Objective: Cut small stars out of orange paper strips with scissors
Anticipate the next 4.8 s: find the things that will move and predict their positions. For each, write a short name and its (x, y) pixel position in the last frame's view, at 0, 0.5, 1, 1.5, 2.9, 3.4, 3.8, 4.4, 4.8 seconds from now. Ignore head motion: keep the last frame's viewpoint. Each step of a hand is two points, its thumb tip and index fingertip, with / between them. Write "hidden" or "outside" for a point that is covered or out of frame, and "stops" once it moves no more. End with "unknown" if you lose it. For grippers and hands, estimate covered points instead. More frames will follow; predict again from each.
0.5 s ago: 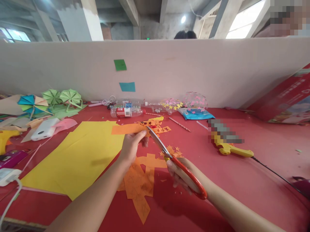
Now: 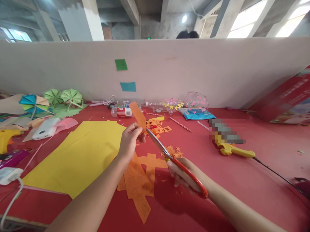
orange paper strip: (139, 115) (140, 114) (140, 115) (140, 115) (149, 120) (149, 123) (149, 120) (148, 122) (143, 114)
right hand: (164, 161)/(175, 176) (163, 163)/(175, 176) (164, 162)/(175, 176) (163, 163)/(175, 176) (164, 162)/(174, 176) (163, 162)/(176, 176) (161, 164)/(177, 176) (162, 167)/(176, 176) (163, 164)/(175, 176)

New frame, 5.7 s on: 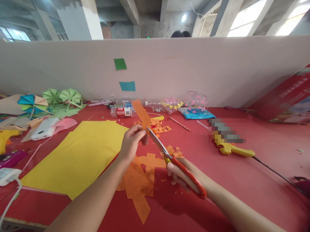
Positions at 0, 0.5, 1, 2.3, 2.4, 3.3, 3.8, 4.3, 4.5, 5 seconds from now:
orange paper strip: (142, 113) (141, 113) (148, 112) (158, 120) (158, 120) (156, 119) (150, 112) (156, 115) (157, 116) (157, 124)

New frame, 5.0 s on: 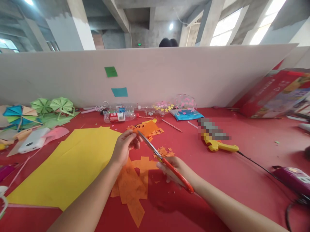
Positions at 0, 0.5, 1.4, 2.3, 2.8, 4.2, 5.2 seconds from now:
orange paper strip: (148, 128) (154, 133) (157, 136) (157, 140) (157, 140) (151, 123) (135, 139)

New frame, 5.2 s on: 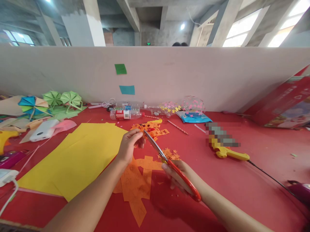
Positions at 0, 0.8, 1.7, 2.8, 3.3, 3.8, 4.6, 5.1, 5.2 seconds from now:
orange paper strip: (141, 137) (148, 136) (150, 136) (152, 134) (150, 134) (149, 135) stops

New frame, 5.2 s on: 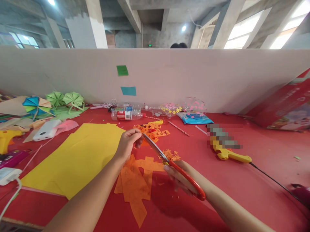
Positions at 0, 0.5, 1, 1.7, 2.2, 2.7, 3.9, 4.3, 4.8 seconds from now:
red-handled scissors: (171, 164) (170, 164) (171, 164) (170, 164) (169, 164) (169, 163) (188, 146) (187, 146) (173, 154)
orange paper strip: (149, 137) (147, 139) (146, 140) (147, 141) (147, 142) (148, 142) (156, 165) stops
left hand: (141, 134)/(141, 139) (142, 135)/(142, 141) (144, 136)/(144, 143) (144, 138)/(143, 144) (144, 137)/(146, 142) (143, 136)/(145, 141) (162, 155)/(162, 161) (164, 153)/(162, 159) (158, 147)/(159, 151)
right hand: (159, 167)/(177, 177) (159, 164)/(174, 178) (161, 164)/(171, 179) (160, 164)/(171, 179) (158, 163)/(171, 178) (158, 164)/(171, 177) (178, 143)/(180, 154) (178, 143)/(179, 154) (163, 159)/(171, 166)

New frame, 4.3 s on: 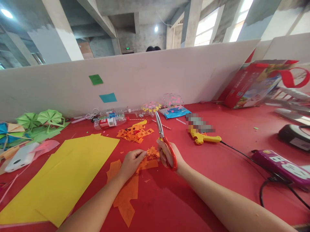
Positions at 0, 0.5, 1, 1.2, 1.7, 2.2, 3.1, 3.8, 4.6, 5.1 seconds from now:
red-handled scissors: (165, 140) (154, 151) (159, 146) (160, 143) (158, 148) (160, 146) (150, 161) stops
orange paper strip: (142, 163) (139, 163) (146, 148) (146, 155) (143, 159) (143, 161) (123, 142) stops
left hand: (147, 152)/(147, 158) (139, 148)/(142, 151) (144, 157)/(147, 156) (142, 158)/(143, 157) (144, 153)/(144, 153) (150, 156)/(150, 163) (125, 139)/(128, 142) (126, 138)/(128, 142) (124, 138)/(126, 143) (125, 139)/(126, 144)
right hand: (157, 140)/(160, 150) (144, 158)/(153, 162) (147, 148)/(151, 162) (148, 149)/(154, 158) (147, 157)/(152, 160) (149, 152)/(156, 158) (139, 167)/(157, 168) (139, 164)/(154, 171) stops

